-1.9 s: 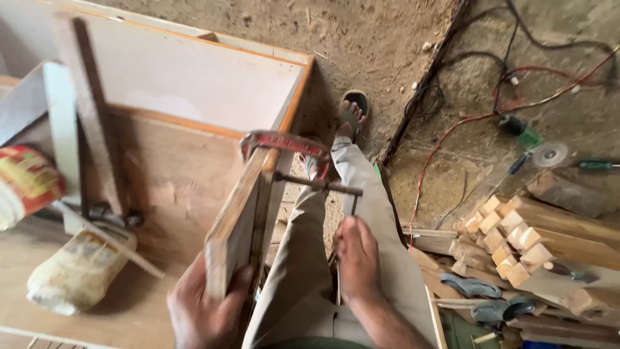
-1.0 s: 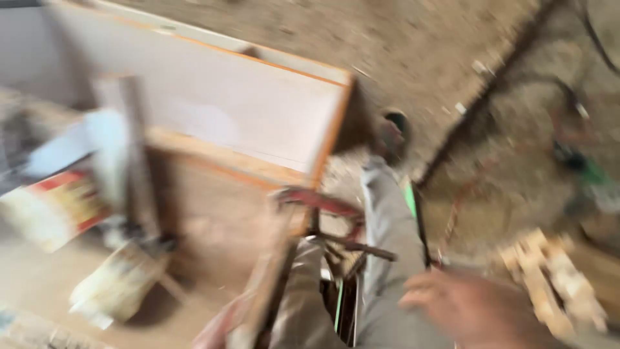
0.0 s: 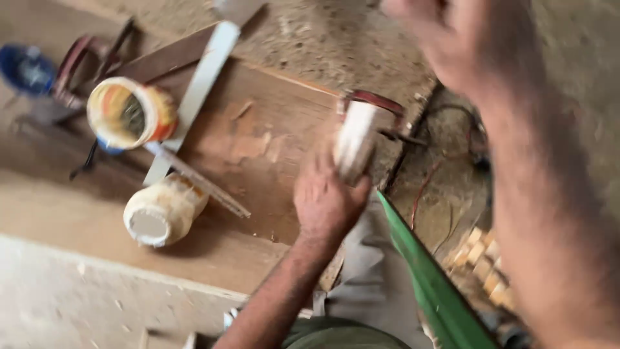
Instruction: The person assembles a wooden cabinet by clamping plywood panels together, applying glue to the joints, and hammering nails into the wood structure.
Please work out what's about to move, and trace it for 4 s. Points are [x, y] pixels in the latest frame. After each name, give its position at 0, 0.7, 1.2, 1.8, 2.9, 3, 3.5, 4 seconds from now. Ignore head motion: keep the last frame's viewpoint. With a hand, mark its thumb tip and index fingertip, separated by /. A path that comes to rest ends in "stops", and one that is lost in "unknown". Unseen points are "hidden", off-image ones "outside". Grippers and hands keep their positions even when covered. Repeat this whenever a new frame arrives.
wooden-handled ball-peen hammer: [303, 146] [388, 208] [396, 190] [444, 203] [269, 93] stops
red metal C-clamp: [376, 104] [364, 100] [362, 103] [366, 97] [366, 97] [366, 97] [371, 111] [372, 112]
small plywood panel with white patch: [349, 160] [338, 163] [338, 163] [338, 163] [339, 173] [339, 174] [338, 182] [335, 181]
left hand: [366, 174]/[329, 134] [394, 142]/[397, 132] [398, 147]/[397, 136] [356, 224]/[325, 183] [339, 239]/[317, 205] [337, 238]/[316, 207] [325, 254]/[308, 221] [323, 258]/[306, 225]
right hand: outside/[430, 15] [385, 206]/[394, 202] [393, 188]/[406, 186] [438, 199]/[443, 180] [436, 110]/[429, 103] [414, 149]/[417, 125] [406, 153]/[406, 130] [404, 146]/[404, 143]

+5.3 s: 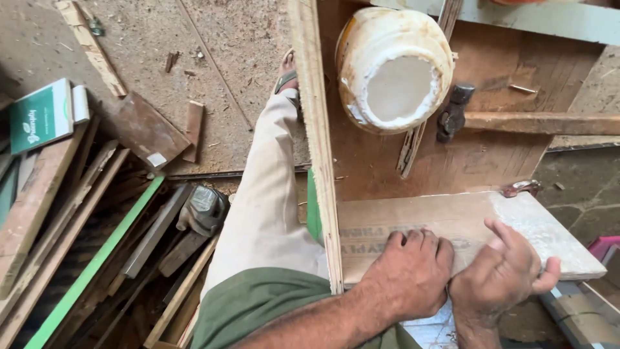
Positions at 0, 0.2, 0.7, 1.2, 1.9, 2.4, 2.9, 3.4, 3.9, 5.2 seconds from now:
wooden-handled ball-peen hammer: [542, 122] [542, 122] [553, 123] outside [547, 243] [534, 273] [516, 314] [385, 329] [327, 334] [171, 280]
small plywood panel with white patch: [455, 236] [459, 239] [462, 242] [465, 227] [423, 225] [468, 225] [479, 218] [443, 225] [426, 224] [463, 206]
left hand: [437, 282]/[436, 248] [433, 285]/[435, 249] [437, 286]/[440, 250] [409, 276]/[430, 232] [383, 271]/[404, 224] [419, 273]/[431, 228] [430, 262]/[431, 215] [429, 256]/[433, 212] [436, 247]/[444, 213] [411, 239]/[383, 217]
right hand: [493, 241]/[498, 224] [500, 203]/[530, 182] [542, 131]/[563, 119] outside [542, 240]/[533, 239] unknown

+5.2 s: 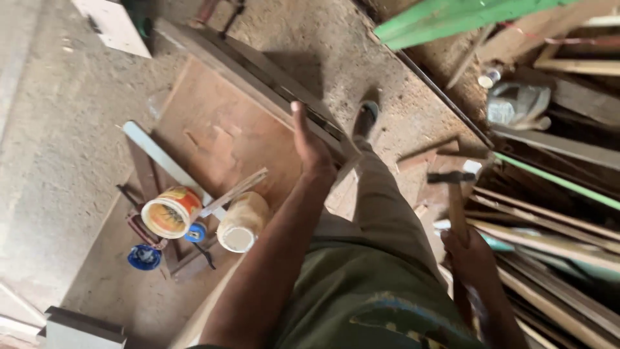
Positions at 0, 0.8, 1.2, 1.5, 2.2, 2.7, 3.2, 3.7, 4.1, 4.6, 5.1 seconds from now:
wooden-handled ball-peen hammer: [458, 231] [462, 27] outside [188, 91] [267, 133] [282, 141] [273, 133] [273, 127] [202, 98] [201, 12] [181, 81]
small plywood panel with white patch: [247, 82] [256, 87] [248, 85] [258, 135] [235, 65] [249, 85] [245, 71] [239, 71] [257, 79] [250, 83] [254, 90]
left hand: [296, 107]/[315, 101] [326, 122]/[319, 139] [348, 128]/[325, 143] [306, 167]/[296, 164] [302, 77]/[297, 84] [259, 94]/[267, 125] [283, 101]/[284, 106] [281, 103]/[280, 107] [299, 98]/[297, 98] [304, 112]/[303, 113] [293, 97]/[299, 115]
right hand: [442, 232]/[444, 236] [433, 44]/[439, 6] [239, 10]/outside [212, 98]/[174, 109] [267, 117]/[268, 136] [265, 134]/[263, 131] [268, 122]/[273, 145] [268, 111]/[269, 137] [206, 80]/[189, 82] outside/[190, 22] [178, 57]/[164, 58]

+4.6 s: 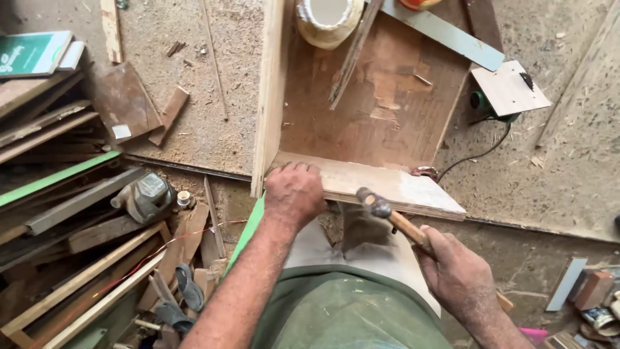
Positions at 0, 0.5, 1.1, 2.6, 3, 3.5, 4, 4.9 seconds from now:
wooden-handled ball-peen hammer: [419, 238] [429, 174] [370, 155] [449, 183] [445, 184] [444, 187] [442, 178] [434, 170]
small plywood panel with white patch: [368, 186] [362, 179] [386, 187] [360, 183] stops
left hand: [312, 184]/[312, 179] [327, 188]/[313, 173] [340, 164]/[320, 155] [324, 181]/[310, 180] [323, 186]/[312, 184] [323, 182]/[314, 173] [321, 181]/[309, 180] [321, 176]/[308, 177]
right hand: [419, 253]/[427, 229] [434, 202]/[446, 185] [371, 157]/[388, 159] [440, 189]/[455, 178] [436, 193]/[449, 182] [432, 191]/[446, 181] [431, 181]/[446, 171] [424, 171]/[438, 160]

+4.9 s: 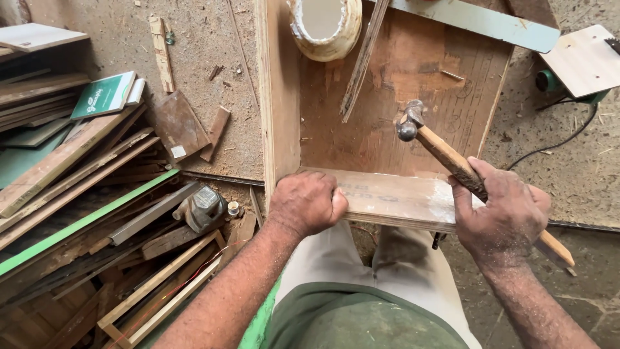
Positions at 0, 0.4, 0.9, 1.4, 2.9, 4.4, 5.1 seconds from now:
wooden-handled ball-peen hammer: [470, 177] [472, 182] [474, 173] [534, 216] [473, 174] [472, 172] [474, 169]
small plywood panel with white patch: [386, 200] [390, 200] [389, 196] [393, 189] [394, 195] [384, 190] [375, 203]
left hand: [339, 191]/[327, 191] [340, 190]/[331, 187] [339, 187]/[331, 184] [336, 180]/[328, 182] [339, 188]/[331, 186] [337, 190]/[333, 185] [385, 250]/[381, 238]
right hand: [458, 179]/[475, 165] [458, 178]/[474, 164] [465, 177]/[477, 164] [466, 162]/[476, 176] [460, 172]/[475, 161] stops

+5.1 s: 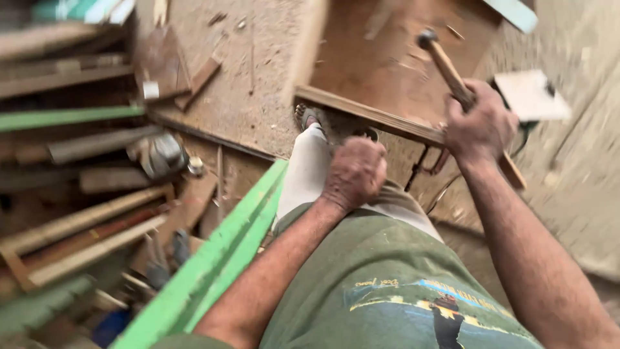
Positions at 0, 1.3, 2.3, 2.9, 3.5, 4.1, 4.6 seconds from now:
wooden-handled ball-peen hammer: [463, 95] [466, 84] [477, 93] [487, 73] [478, 77] [463, 80] [464, 76]
left hand: [377, 160]/[376, 150] [341, 133]/[337, 121] [342, 144]/[335, 116] [316, 126]/[300, 103] [306, 111]/[298, 90] [304, 95]/[308, 95] [306, 98]/[303, 79]
right hand: [453, 96]/[462, 87] [459, 98]/[474, 93] [474, 105]/[483, 105] [485, 94]/[504, 87] [474, 91]/[482, 86] [460, 96]/[469, 90] [464, 97]/[473, 90]

